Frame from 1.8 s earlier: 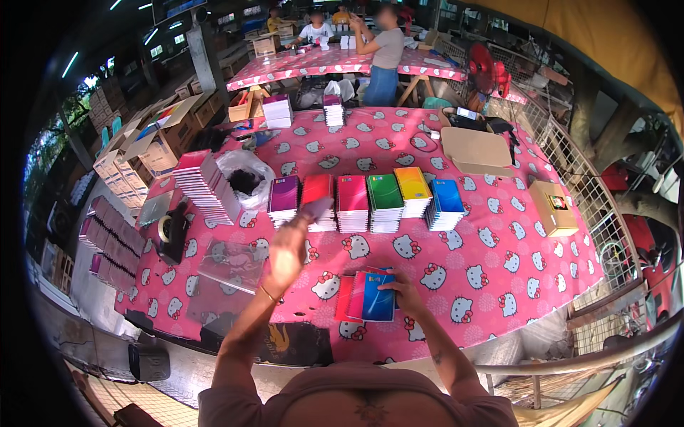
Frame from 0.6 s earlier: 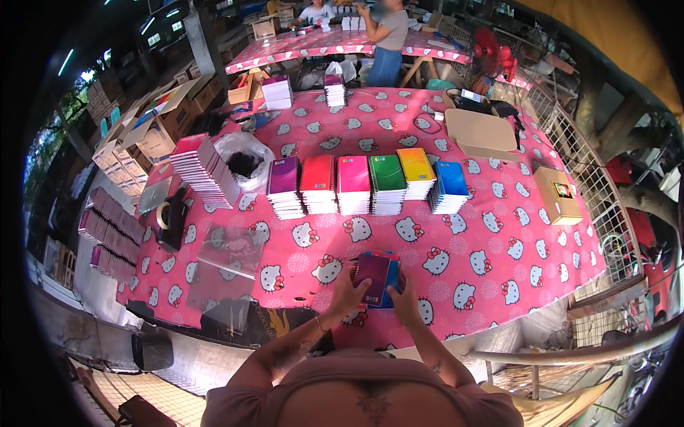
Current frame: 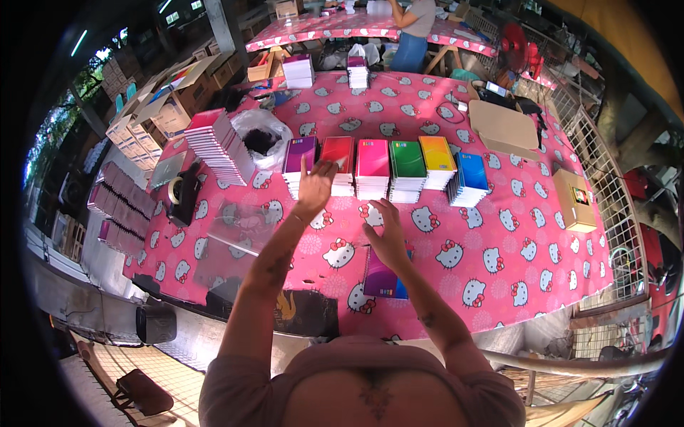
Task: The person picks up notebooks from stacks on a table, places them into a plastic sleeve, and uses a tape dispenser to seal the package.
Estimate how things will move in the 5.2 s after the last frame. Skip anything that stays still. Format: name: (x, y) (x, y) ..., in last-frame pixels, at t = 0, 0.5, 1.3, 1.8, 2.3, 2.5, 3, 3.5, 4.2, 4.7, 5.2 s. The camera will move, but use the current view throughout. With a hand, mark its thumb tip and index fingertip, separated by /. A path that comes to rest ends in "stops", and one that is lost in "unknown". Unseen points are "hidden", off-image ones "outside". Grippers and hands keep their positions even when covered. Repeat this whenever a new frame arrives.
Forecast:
bundle of assorted spiral notebooks: (386, 278) (386, 278) (393, 272) (386, 275) (355, 310) (321, 298) (314, 295) (320, 301) (240, 238) stops
red spiral notebook: (337, 154) (398, 253) (392, 275) (399, 281) hidden hidden hidden hidden hidden hidden hidden
purple spiral notebook: (300, 154) (298, 155) (395, 229) (380, 278) (348, 301) hidden hidden hidden hidden hidden hidden
left hand: (331, 176)/(335, 158) (322, 170)/(316, 149) (370, 221)/(377, 196) (378, 253)/(380, 248) (340, 317)/(355, 303) (331, 315)/(326, 283) (327, 312)/(323, 272) (330, 322)/(331, 279) (228, 229)/(230, 235) (224, 226)/(230, 238) (222, 258)/(224, 254)
right hand: (367, 225)/(376, 201) (408, 257)/(417, 240) (412, 263)/(415, 256) (402, 259)/(405, 254) (366, 284)/(359, 288) (356, 288)/(362, 270) (315, 306)/(341, 280) (321, 304)/(339, 280) (262, 272)/(268, 234) (258, 248)/(264, 248) (263, 273)/(268, 268)

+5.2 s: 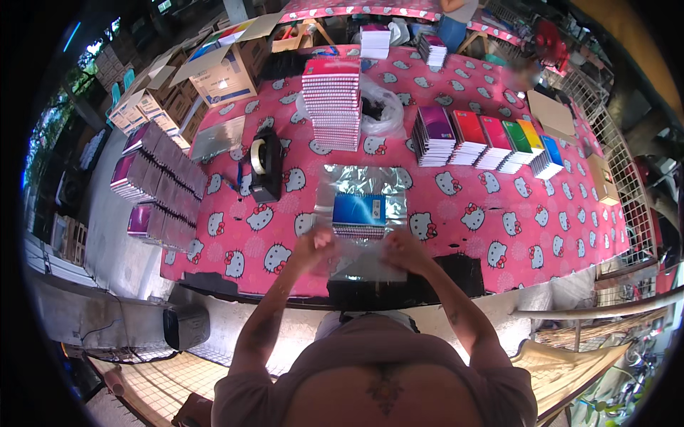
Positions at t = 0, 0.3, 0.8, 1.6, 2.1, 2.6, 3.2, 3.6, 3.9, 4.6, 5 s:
clear plastic sleeve: (361, 222) (355, 220) (352, 210) stops
left hand: (329, 238)/(326, 234) (331, 263)/(332, 255) (313, 221)/(314, 218) (353, 180)/(352, 176) (356, 177)/(355, 171) (357, 176)/(355, 172) (360, 216)/(362, 209) (351, 206)/(357, 196) (351, 208)/(356, 198) (353, 219)/(355, 211) (353, 221)/(357, 211)
right hand: (383, 248)/(385, 241) (379, 257)/(379, 252) (380, 229)/(381, 217) (348, 239)/(346, 214) (349, 239)/(346, 215) (349, 240)/(345, 216) (347, 241)/(348, 220) (348, 235)/(349, 213) (349, 234)/(352, 213) (353, 245)/(354, 226) (362, 231)/(362, 211)

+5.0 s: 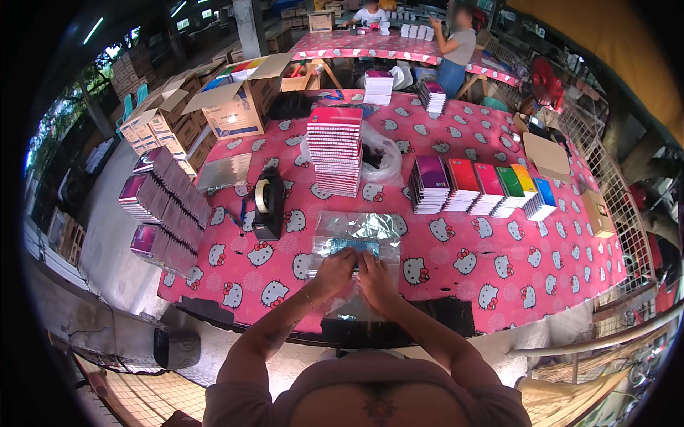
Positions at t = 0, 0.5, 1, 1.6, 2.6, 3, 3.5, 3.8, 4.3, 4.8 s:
bundle of assorted spiral notebooks: (355, 252) (353, 254) (344, 256) (355, 255) (361, 267) (344, 271) (346, 274) (352, 267) stops
clear plastic sleeve: (355, 252) (353, 254) (344, 256) (356, 255) (361, 262) (342, 266) (345, 268) (353, 262) stops
left hand: (353, 264)/(358, 256) (273, 230)/(257, 218) (251, 236)/(251, 236) (353, 258)/(337, 261) (279, 233)/(268, 221) (253, 230)/(255, 229) (324, 253)/(329, 240) (329, 251)/(334, 247) (359, 248)/(363, 228) (346, 252)/(350, 237)
right hand: (361, 275)/(362, 256) (363, 277)/(362, 262) (358, 279)/(358, 264) (360, 280)/(361, 263) (377, 257)/(373, 236) (342, 267)/(341, 251) (334, 273)/(336, 255) (355, 263)/(364, 236) (363, 283)/(355, 262) (357, 252)/(353, 238)

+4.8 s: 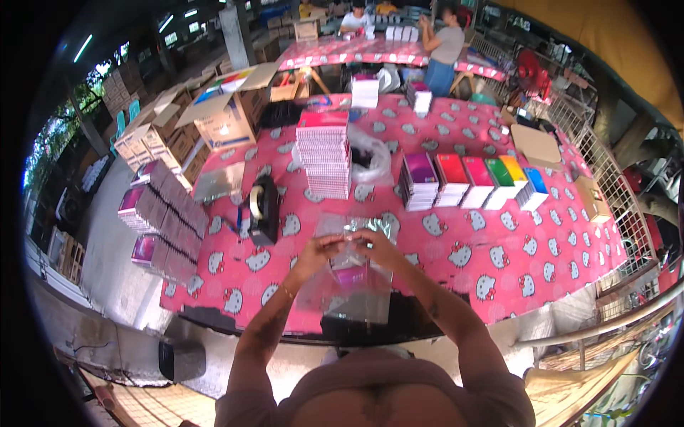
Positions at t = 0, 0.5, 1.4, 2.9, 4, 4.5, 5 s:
bundle of assorted spiral notebooks: (351, 264) (355, 270) (345, 267) (354, 274) (362, 283) stops
clear plastic sleeve: (351, 259) (355, 267) (345, 264) (354, 274) (362, 283) stops
left hand: (339, 251)/(342, 237) (339, 268)/(343, 251) (266, 227)/(258, 226) (361, 271)/(350, 242) (253, 224)/(253, 226) (310, 258)/(314, 246) (332, 263)/(338, 257)
right hand: (350, 251)/(345, 238) (358, 273)/(348, 254) (352, 255)/(354, 238) (370, 269)/(368, 263) (346, 278)/(349, 267) (342, 280)/(346, 268) (350, 284)/(356, 263)

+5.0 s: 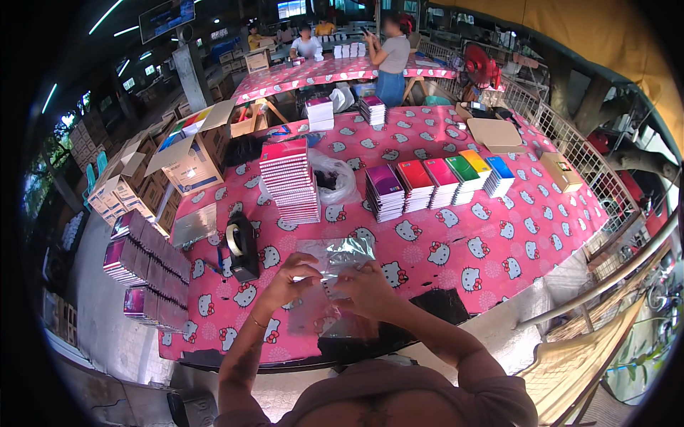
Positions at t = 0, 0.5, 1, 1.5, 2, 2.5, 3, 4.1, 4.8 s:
bundle of assorted spiral notebooks: (346, 299) (348, 295) (351, 295) (348, 296) (348, 304) (348, 292) (345, 293) (348, 296) (332, 296)
clear plastic sleeve: (346, 299) (348, 293) (351, 291) (348, 293) (348, 300) (348, 290) (345, 291) (348, 294) (332, 296)
left hand: (317, 284)/(321, 278) (342, 279)/(347, 276) (341, 276)/(334, 255) (335, 290)/(335, 271) (340, 285)/(340, 281) (342, 278)/(339, 269) (232, 258)/(230, 262) (344, 279)/(335, 279) (343, 315)/(312, 290)
right hand: (338, 301)/(339, 280) (357, 314)/(341, 294) (355, 291)/(347, 274) (351, 294)/(343, 276) (350, 292)/(351, 279) (351, 287)/(347, 268) (347, 282)/(343, 268) (347, 283)/(347, 261) (344, 304)/(344, 285)

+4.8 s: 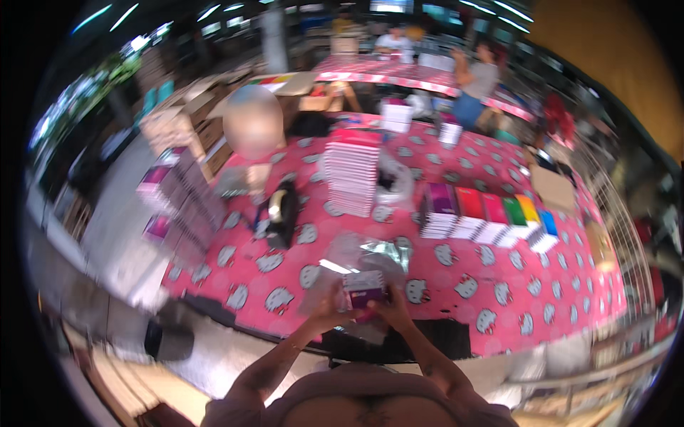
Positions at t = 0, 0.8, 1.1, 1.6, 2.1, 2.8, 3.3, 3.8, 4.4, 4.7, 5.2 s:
bundle of assorted spiral notebooks: (363, 290) (155, 213) (179, 217) stops
clear plastic sleeve: (363, 290) (155, 213) (179, 217) stops
blue spiral notebook: (548, 224) (548, 224) (548, 224) (556, 226) (541, 277) (539, 286) (539, 286) (539, 286) (501, 296) (492, 296) hidden
green spiral notebook: (515, 211) (515, 211) (515, 211) (519, 213) (520, 226) (490, 306) hidden hidden hidden hidden hidden
yellow spiral notebook: (528, 209) (528, 209) (528, 209) (528, 209) (528, 209) (537, 213) (510, 306) (510, 306) hidden hidden hidden
red spiral notebook: (469, 203) (469, 203) (469, 203) (469, 203) (469, 203) (473, 204) (498, 307) (494, 301) hidden hidden hidden
green spiral notebook: hidden hidden hidden hidden (562, 212) (562, 212) (562, 212) (537, 268) (501, 308) (491, 308) hidden
pink spiral notebook: (494, 208) (494, 208) (494, 208) (494, 208) (494, 208) (494, 208) (494, 208) (510, 232) (490, 310) (484, 309) hidden
blue spiral notebook: hidden hidden hidden hidden (578, 226) (578, 226) (578, 226) (578, 226) (578, 226) (568, 226) (546, 296)
purple spiral notebook: (440, 199) (440, 199) (440, 199) (440, 199) (440, 199) (440, 199) (440, 199) (440, 199) (440, 199) (435, 199) (512, 301)
left hand: (364, 312)/(346, 278) (143, 215)/(137, 228) (326, 228)/(314, 213) (520, 243)/(526, 228) (515, 242)/(524, 231) (475, 225)/(479, 207) (512, 279)/(501, 276) (506, 227)/(505, 220) (492, 301)/(478, 282) (441, 218)/(443, 205) (502, 318)/(511, 307)
right hand: (369, 302)/(376, 284) (421, 292)/(425, 280) (503, 271)/(515, 258) (551, 247)/(552, 237) (514, 303)/(517, 290) (537, 234)/(539, 222) (512, 276)/(508, 269) (526, 271)/(527, 264) (507, 300)/(513, 285) (547, 248)/(552, 234) (515, 296)/(513, 287)

